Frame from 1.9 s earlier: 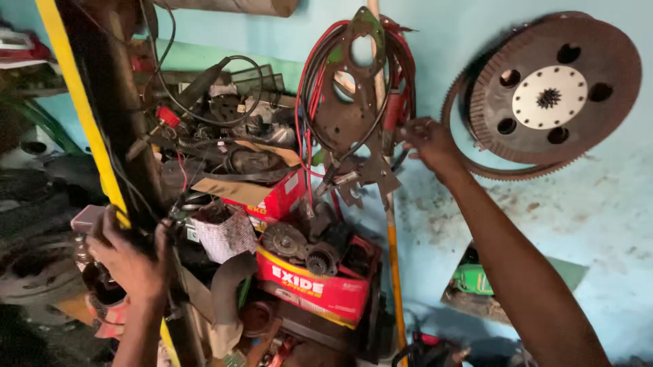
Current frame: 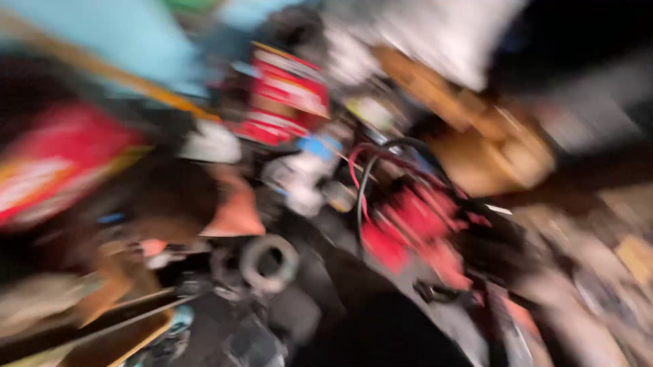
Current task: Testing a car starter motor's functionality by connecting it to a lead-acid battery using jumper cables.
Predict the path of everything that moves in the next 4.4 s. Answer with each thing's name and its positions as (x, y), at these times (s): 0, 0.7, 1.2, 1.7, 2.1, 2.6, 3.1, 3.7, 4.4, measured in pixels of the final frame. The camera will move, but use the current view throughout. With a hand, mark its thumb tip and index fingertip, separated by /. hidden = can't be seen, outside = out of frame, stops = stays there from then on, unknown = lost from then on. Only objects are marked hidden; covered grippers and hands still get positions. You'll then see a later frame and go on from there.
red jumper cable with clamp: (355, 163) outside outside (544, 338) (549, 347) (554, 352) (518, 342) (514, 335) (537, 331)
black jumper cable with clamp: (367, 175) outside outside (557, 331) (555, 335) (558, 338) (546, 344) (542, 336) (543, 345)
left hand: (89, 176)/(67, 171) outside outside (518, 338)/(509, 337) (529, 334)/(521, 334) (542, 347)/(532, 344) (504, 321)/(497, 324) stops
right hand: (487, 231)/(479, 229) outside outside (506, 344)/(524, 338) (516, 348)/(535, 343) (527, 356)/(543, 353) (512, 316)/(525, 308) (510, 311)/(522, 302) (510, 308)/(524, 301)

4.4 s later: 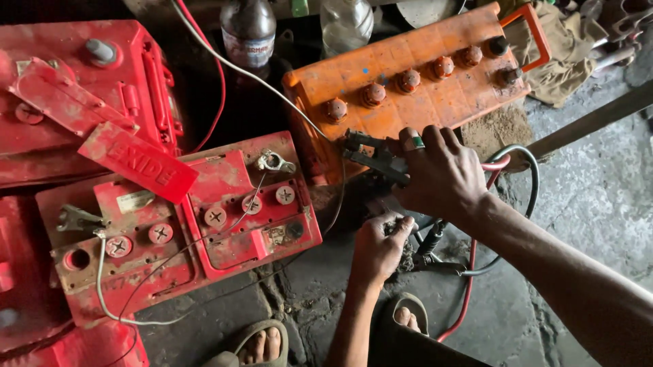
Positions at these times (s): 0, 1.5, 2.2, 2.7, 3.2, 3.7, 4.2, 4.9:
red jumper cable with clamp: (494, 173) (527, 184) stops
black jumper cable with clamp: (534, 189) (541, 241) (545, 214) (526, 228) (511, 240) (507, 244) (529, 261) (498, 268)
left hand: (411, 218)/(413, 225) (517, 350)/(512, 336) (526, 276)/(530, 270) (453, 281)/(458, 278) (371, 300)/(364, 297) (395, 294)/(395, 291) (422, 280)/(422, 281) (372, 263)/(379, 254)
right hand: (399, 185)/(404, 136) (565, 361)/(530, 295) (626, 218)/outside (521, 139)/(531, 129) (521, 131)/(531, 114) outside/(453, 366) (440, 355)/(444, 349) outside/(419, 349)

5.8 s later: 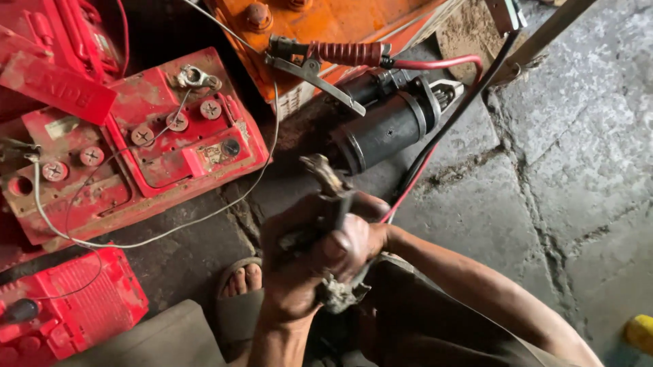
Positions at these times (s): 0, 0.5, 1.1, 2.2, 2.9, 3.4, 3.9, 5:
red jumper cable with clamp: (476, 71) (475, 53) (450, 41) (471, 15) (470, 17) (479, 14) (480, 12) (477, 9)
black jumper cable with clamp: (441, 133) (449, 135) (461, 130) (425, 115) (428, 107) (421, 107) (415, 115) (417, 110)
left hand: (349, 240)/(381, 205) (314, 211)/(340, 197) (323, 181)/(315, 167) (330, 176)/(334, 169) stops
right hand: (346, 236)/(331, 223) (398, 193)/(394, 180) (421, 141)/(416, 128) (334, 107)/(335, 98) (328, 108)/(331, 101) (334, 107)/(336, 101) (334, 108)/(337, 99) (332, 111)/(334, 92)

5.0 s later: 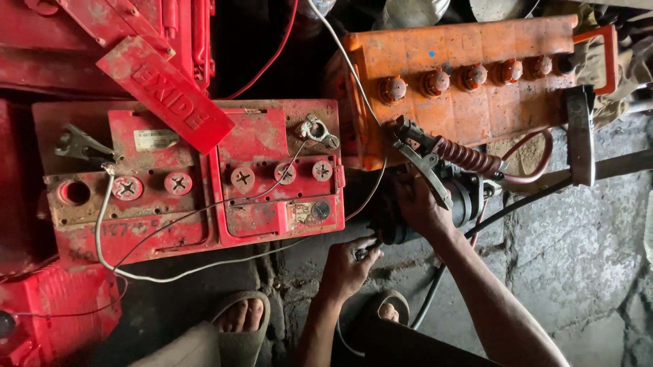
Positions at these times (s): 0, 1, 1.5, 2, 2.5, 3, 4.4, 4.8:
red jumper cable with clamp: (547, 145) (542, 148) (537, 151) (539, 155) stops
black jumper cable with clamp: (485, 223) (494, 221) (489, 229) (483, 232) (491, 233) stops
black starter motor: (431, 204) (439, 202) (434, 208) (439, 209) stops
left hand: (378, 250)/(378, 239) (380, 254)/(382, 250) (380, 256)/(382, 250) (388, 258)/(384, 250) (391, 259)/(387, 251) (390, 258)/(388, 252) (391, 259)/(389, 259) (391, 259)/(389, 259)

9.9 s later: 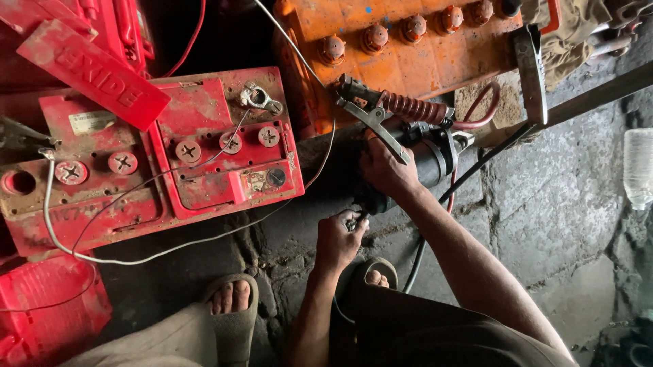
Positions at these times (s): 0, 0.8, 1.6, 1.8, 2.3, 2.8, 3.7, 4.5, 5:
red jumper cable with clamp: (496, 95) (497, 95) (496, 95) (496, 94) (496, 94) (501, 98) (514, 86) (521, 100) (505, 106)
black jumper cable with clamp: (460, 180) (460, 180) (460, 180) (460, 180) (460, 180) (461, 183) (446, 243) (470, 214) (481, 187)
black starter motor: (410, 165) (410, 165) (410, 165) (410, 164) (410, 164) (411, 162) (410, 170) (392, 181) (375, 184)
left hand: (367, 219)/(365, 220) (367, 219)/(365, 220) (366, 219)/(365, 221) (367, 219)/(366, 221) (368, 219)/(365, 219) (368, 214)/(366, 217) (355, 213)/(354, 213) (348, 211)/(346, 206) (327, 216)/(325, 212)
right hand: (363, 154)/(366, 133) (363, 153)/(366, 134) (363, 153)/(366, 133) (363, 153)/(366, 134) (363, 153)/(366, 133) (361, 141)/(369, 135) (461, 145)/(461, 147) (429, 163)/(445, 147) (446, 196)/(455, 187)

